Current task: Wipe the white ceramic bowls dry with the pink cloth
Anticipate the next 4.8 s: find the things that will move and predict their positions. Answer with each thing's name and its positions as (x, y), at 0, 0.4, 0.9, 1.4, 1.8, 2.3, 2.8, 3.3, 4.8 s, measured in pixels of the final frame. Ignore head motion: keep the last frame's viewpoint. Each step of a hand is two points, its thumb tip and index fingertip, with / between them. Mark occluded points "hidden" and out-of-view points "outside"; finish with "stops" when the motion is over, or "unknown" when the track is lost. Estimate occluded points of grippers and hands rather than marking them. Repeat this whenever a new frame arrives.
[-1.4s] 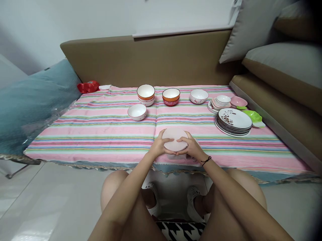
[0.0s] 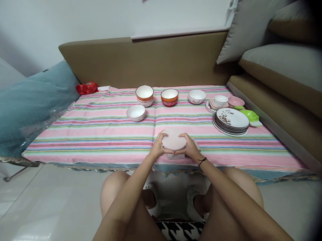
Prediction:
left hand: (175, 154)/(169, 136) (175, 154)/(168, 141) (175, 153)/(168, 132) (169, 148)/(161, 127) (175, 137)/(172, 127) (179, 147)/(179, 139) (182, 148)/(177, 143) (175, 154)/(177, 153) (167, 131)/(167, 136)
right hand: (173, 153)/(179, 137) (174, 152)/(182, 141) (174, 153)/(183, 128) (177, 151)/(187, 125) (186, 130)/(183, 123) (177, 134)/(173, 128) (178, 135)/(175, 128) (181, 133)/(178, 126) (173, 154)/(171, 149)

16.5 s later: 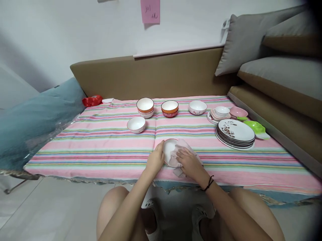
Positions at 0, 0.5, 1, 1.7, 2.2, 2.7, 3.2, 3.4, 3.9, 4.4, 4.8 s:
pink cloth: (182, 153) (183, 154) (181, 156) (186, 157) (186, 159) (183, 157) (184, 161) (184, 162) (185, 159) (187, 159) (184, 161)
left hand: (162, 154)/(164, 141) (170, 156)/(163, 141) (169, 163)/(171, 143) (171, 156)/(170, 142) (167, 149)/(167, 142) (163, 143)/(165, 146) (163, 146)/(163, 144) (163, 146)/(162, 145) (163, 147)/(164, 149) (165, 150)/(163, 147) (161, 148)/(162, 148)
right hand: (180, 165)/(174, 160) (179, 172)/(174, 166) (179, 164)/(178, 158) (173, 179)/(170, 164) (174, 173)/(169, 167) (176, 165)/(171, 165) (174, 171)/(164, 163) (172, 170)/(162, 163) (170, 170)/(164, 166) (175, 163)/(167, 160) (170, 170)/(161, 166)

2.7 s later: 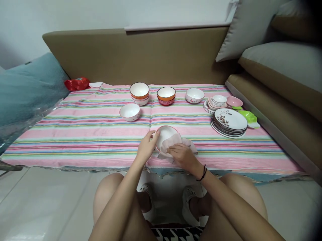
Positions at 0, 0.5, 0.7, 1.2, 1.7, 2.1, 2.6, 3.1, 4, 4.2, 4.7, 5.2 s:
white ceramic bowl with red pattern: (168, 139) (165, 139) (165, 139) (164, 140) (163, 142) (162, 141) (162, 144) (165, 137) (163, 146) (163, 140) (162, 142) (168, 137)
left hand: (159, 132)/(160, 134) (159, 134)/(158, 132) (158, 135)/(158, 133) (159, 135)/(159, 137) (160, 138)/(158, 136) (157, 136)/(157, 136) (156, 134)/(156, 140) (160, 134)/(158, 129) (159, 138)/(160, 135) (157, 136)/(157, 132) (159, 137)/(157, 131) (165, 139)/(158, 130)
right hand: (171, 153)/(166, 153) (169, 159)/(159, 151) (167, 158)/(157, 151) (165, 158)/(159, 154) (170, 151)/(161, 148) (165, 158)/(156, 154) (162, 158)/(153, 155) (166, 150)/(164, 150) (171, 154)/(161, 147) (165, 162)/(157, 153) (168, 158)/(157, 153) (168, 152)/(164, 148)

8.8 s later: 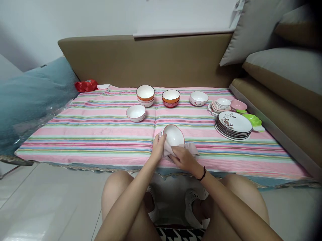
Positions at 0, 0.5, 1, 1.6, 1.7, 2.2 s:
white ceramic bowl with red pattern: (173, 138) (168, 138) (168, 140) (167, 141) (166, 138) hidden
left hand: (165, 134)/(166, 134) (164, 134)/(163, 132) (162, 133)/(162, 136) (162, 133)/(162, 137) (159, 132)/(160, 136) unknown
right hand: (170, 155)/(168, 154) (172, 156)/(163, 146) (172, 154)/(164, 149) (174, 156)/(164, 149) (171, 159)/(164, 151) (175, 152)/(168, 151)

